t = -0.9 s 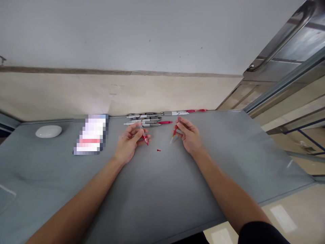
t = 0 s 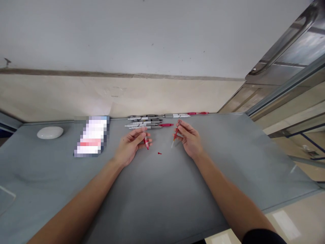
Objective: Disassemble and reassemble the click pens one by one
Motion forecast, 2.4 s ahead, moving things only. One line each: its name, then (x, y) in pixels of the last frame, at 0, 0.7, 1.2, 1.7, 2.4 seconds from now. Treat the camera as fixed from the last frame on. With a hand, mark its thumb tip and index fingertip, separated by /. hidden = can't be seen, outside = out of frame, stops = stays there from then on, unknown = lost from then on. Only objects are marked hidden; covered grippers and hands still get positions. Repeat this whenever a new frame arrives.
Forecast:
red and clear pen barrel: (146, 139) (146, 137) (147, 136) (147, 136) (149, 130)
red ink refill: (176, 134) (171, 130) stops
right hand: (179, 127)/(179, 122) (174, 123)/(175, 120) stops

